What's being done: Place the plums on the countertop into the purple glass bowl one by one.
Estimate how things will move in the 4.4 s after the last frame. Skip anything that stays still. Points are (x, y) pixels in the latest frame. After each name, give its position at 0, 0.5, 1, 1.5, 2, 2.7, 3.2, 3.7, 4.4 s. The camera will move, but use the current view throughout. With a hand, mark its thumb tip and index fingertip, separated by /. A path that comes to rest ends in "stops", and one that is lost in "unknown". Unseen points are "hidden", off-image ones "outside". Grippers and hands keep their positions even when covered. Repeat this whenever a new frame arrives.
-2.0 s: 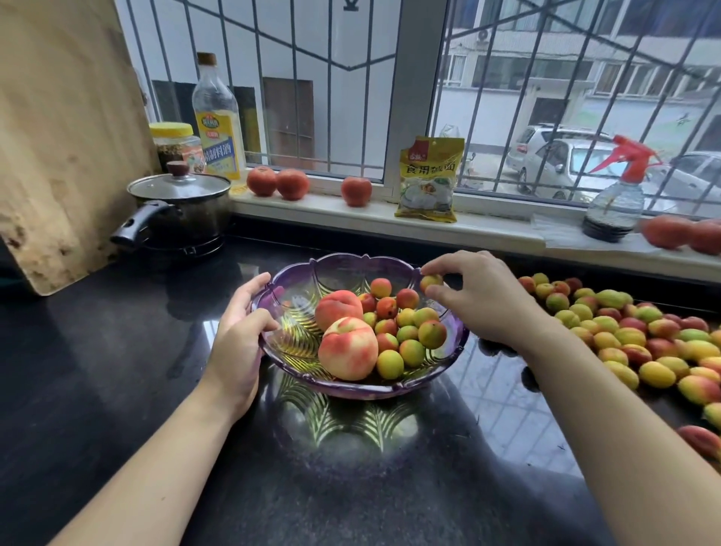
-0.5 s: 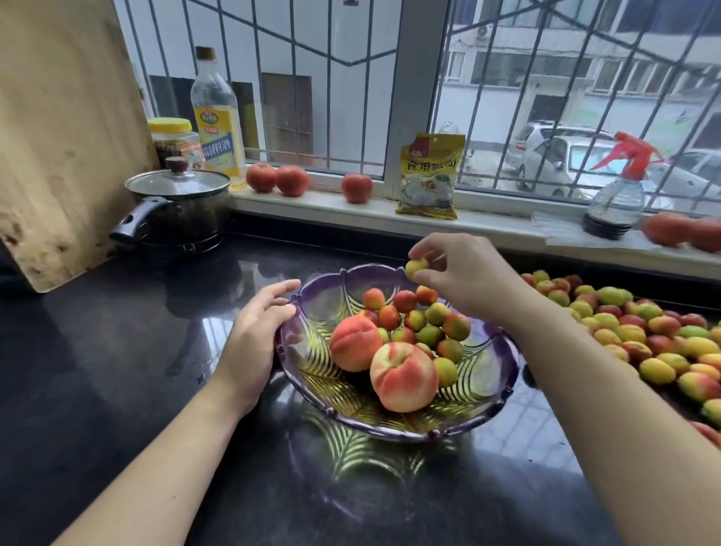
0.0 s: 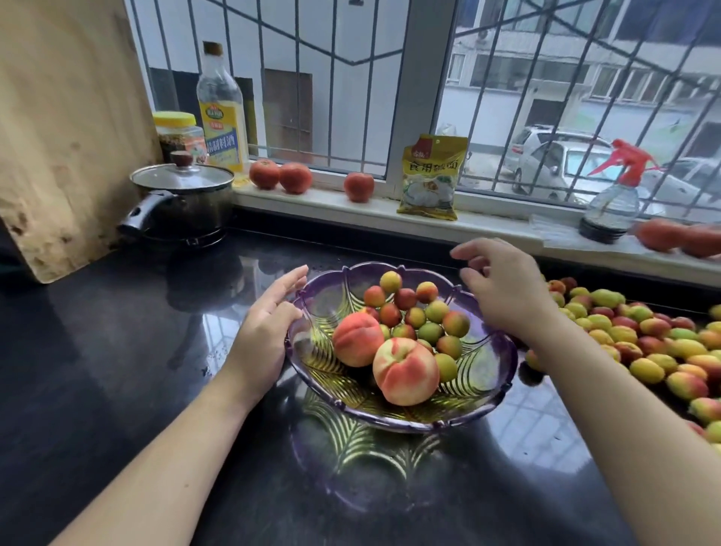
dark red plum: hidden (571, 368) (657, 346) (513, 396) stops
red-orange plum: hidden hidden hidden hidden (520, 329) (485, 334) (462, 353) stops
red and yellow plum: hidden hidden hidden hidden hidden hidden hidden (541, 347) (472, 320)
left hand: (298, 308)/(310, 269) (318, 355)/(322, 301) (296, 320)/(295, 299) (309, 341)/(298, 317) (305, 341)/(326, 325) (288, 322)/(313, 328) (293, 331)/(318, 329) stops
right hand: (465, 267)/(452, 250) (543, 353)/(548, 344) (557, 311)/(562, 294) (539, 317)/(524, 307) (515, 343)/(529, 310) (487, 329)/(485, 317) (547, 313)/(530, 307) (540, 350)/(544, 324) (475, 329)/(468, 300)

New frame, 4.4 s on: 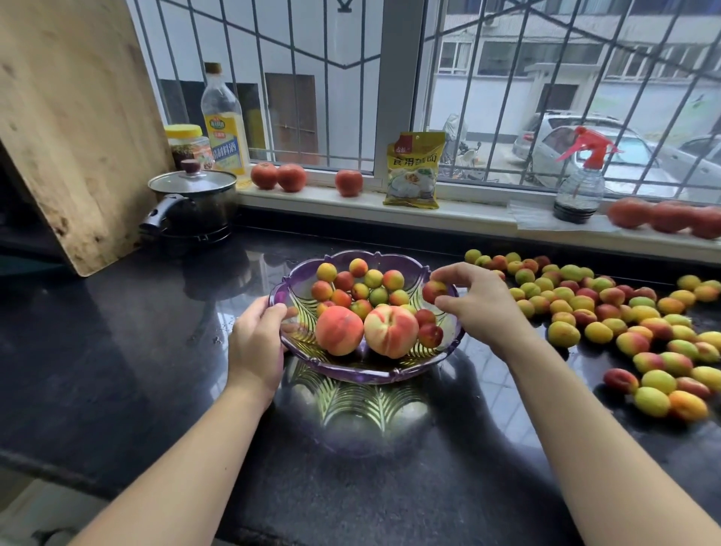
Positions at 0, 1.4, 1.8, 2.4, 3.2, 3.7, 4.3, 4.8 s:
purple glass bowl: (367, 316) (367, 316) (367, 316) (367, 316) (367, 316) (367, 316) (369, 315) (380, 326)
red and yellow plum: (434, 290) (400, 290) stops
yellow-green plum: hidden (428, 261) (403, 274) stops
green plum with red blush: hidden hidden (474, 287) (473, 294) (429, 305) stops
yellow plum with red blush: hidden hidden hidden hidden hidden hidden (514, 295) (483, 272)
left hand: (280, 305)/(299, 303) (281, 305)/(302, 304) (282, 306)/(300, 304) (281, 306)/(298, 304) (281, 308)/(282, 283) (282, 308)/(281, 283) (290, 311)/(289, 277) (268, 294)/(287, 298)
right hand: (436, 298)/(431, 274) (429, 260)/(430, 245) (486, 263)/(476, 257) (468, 299)/(472, 273) (449, 269)/(436, 275) (477, 271)/(462, 271) (513, 316)/(516, 289) (481, 265)/(485, 255)

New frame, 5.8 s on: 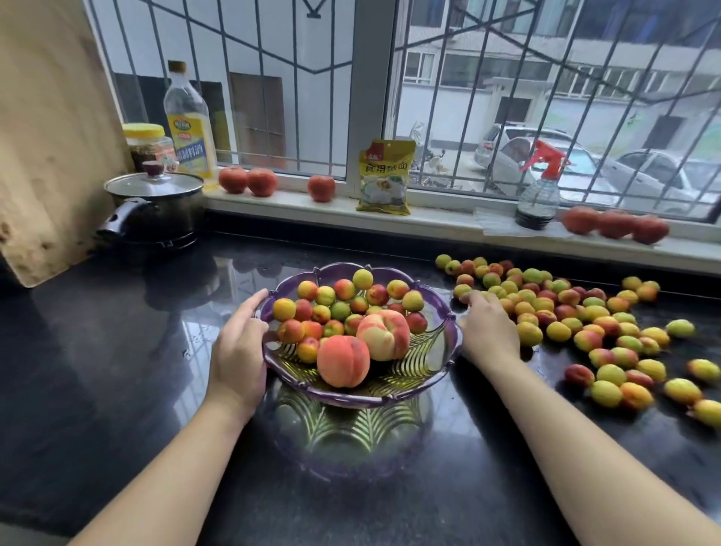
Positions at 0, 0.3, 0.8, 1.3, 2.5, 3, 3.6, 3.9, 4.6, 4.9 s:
orange-red plum: hidden hidden (459, 296) (434, 322) (396, 365) stops
large yellow-green plum: hidden hidden hidden hidden (521, 325) (427, 341) (420, 351) stops
yellow-orange plum: hidden hidden hidden hidden hidden hidden hidden (466, 282) (438, 305) (425, 329)
left hand: (255, 316)/(270, 291) (257, 319)/(270, 291) (257, 319)/(267, 288) (268, 325)/(271, 295) (279, 336)/(273, 293) (281, 336)/(275, 292) (282, 329)/(268, 293) (282, 333)/(271, 296) stops
right hand: (464, 313)/(465, 296) (447, 307)/(458, 272) (454, 300)/(462, 288) (426, 324)/(423, 308) (517, 330)/(524, 315) (425, 336)/(425, 326) (490, 334)/(482, 317) (477, 314)/(470, 278) (433, 302)/(436, 293) (446, 287)/(443, 286)

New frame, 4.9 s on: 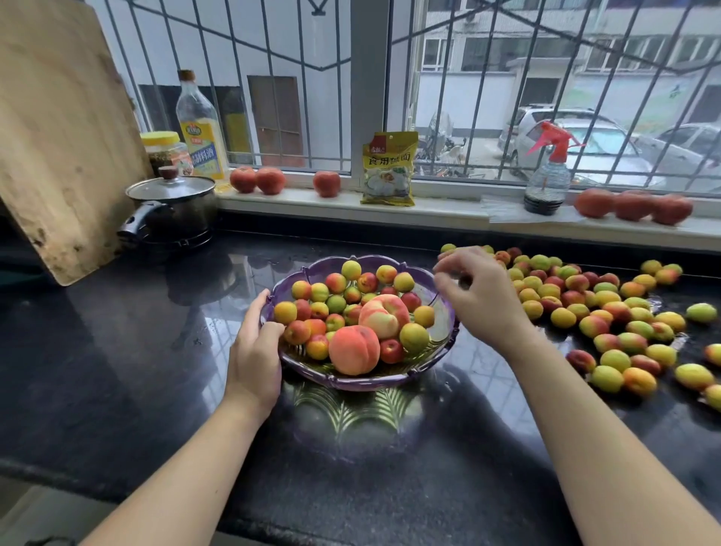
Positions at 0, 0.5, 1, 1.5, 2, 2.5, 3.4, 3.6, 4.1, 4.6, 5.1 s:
red and green plum: hidden hidden (466, 261) (433, 302) (433, 313) stops
round yellow plum: (447, 249) (447, 249) (447, 249) (447, 249) (447, 249) (442, 255) (428, 272) (430, 295) (425, 289) stops
green and red plum: hidden hidden hidden hidden hidden hidden hidden (457, 255) (457, 255) (450, 247) (443, 240)
left hand: (277, 325)/(271, 290) (276, 324)/(271, 287) (274, 320)/(272, 288) (276, 320)/(272, 289) (276, 323)/(288, 305) (274, 318)/(288, 328) (275, 322)/(291, 331) (276, 320)/(290, 330) (273, 318)/(292, 327) (272, 321)/(292, 327) (274, 318)/(278, 288)
right hand: (437, 274)/(435, 273) (470, 297)/(470, 284) (465, 278)/(471, 260) (433, 308)/(429, 294) (480, 310)/(468, 295) (447, 249)/(451, 238) (424, 271)/(426, 260) (430, 283)/(430, 271) (469, 279)/(461, 267) (460, 269)/(454, 254) (439, 242)/(449, 230)

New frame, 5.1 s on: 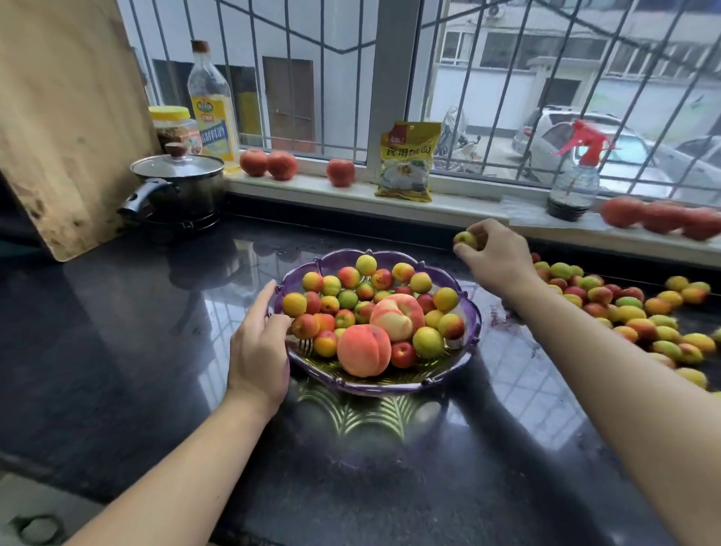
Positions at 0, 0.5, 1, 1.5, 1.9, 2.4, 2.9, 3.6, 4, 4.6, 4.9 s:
green and red plum: (464, 241) (441, 343) (421, 359) stops
orange plum with red blush: hidden (500, 260) (500, 260) (491, 263) (483, 266) (473, 269) (447, 347) stops
small yellow plum: hidden hidden hidden hidden hidden hidden (516, 267) hidden hidden (484, 309) (464, 327)
left hand: (280, 313)/(286, 280) (270, 307)/(285, 295) (277, 310)/(283, 274) (285, 304)/(294, 276) (287, 307)/(297, 280) (287, 306)/(300, 280) (287, 304)/(298, 281) (284, 308)/(309, 285) (283, 306)/(307, 281) (287, 306)/(284, 271) (287, 305)/(285, 271)
right hand: (459, 243)/(470, 231) (435, 345)/(435, 333) (511, 307)/(502, 293) (480, 276)/(477, 256) (487, 266)/(484, 257) (471, 257)/(466, 261) (507, 323)/(499, 312) (493, 274)/(504, 259) (496, 267)/(501, 252) (477, 307)/(481, 294) (534, 289)/(529, 280)

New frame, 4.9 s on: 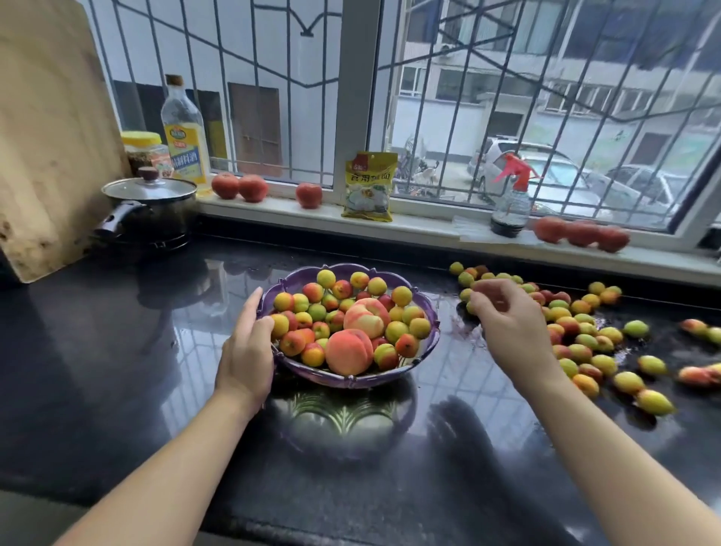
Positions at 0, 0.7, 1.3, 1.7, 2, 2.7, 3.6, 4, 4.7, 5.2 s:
golden yellow plum: hidden hidden (449, 281) (385, 280) (368, 317) (413, 321) stops
left hand: (265, 313)/(261, 284) (263, 313)/(262, 283) (266, 313)/(264, 282) (266, 311)/(263, 282) (247, 303)/(261, 316) (268, 323)/(268, 292) (275, 276)/(296, 275) (277, 277)/(297, 269) (294, 284)/(325, 287) (296, 284)/(319, 282)
right hand: (473, 292)/(470, 284) (477, 325)/(487, 304) (446, 281)/(452, 271) (375, 276)/(376, 264) (355, 315)/(353, 304) (460, 328)/(455, 327) (462, 270)/(458, 263) (456, 273)/(455, 259) (418, 289)/(419, 272) (473, 316)/(482, 289)

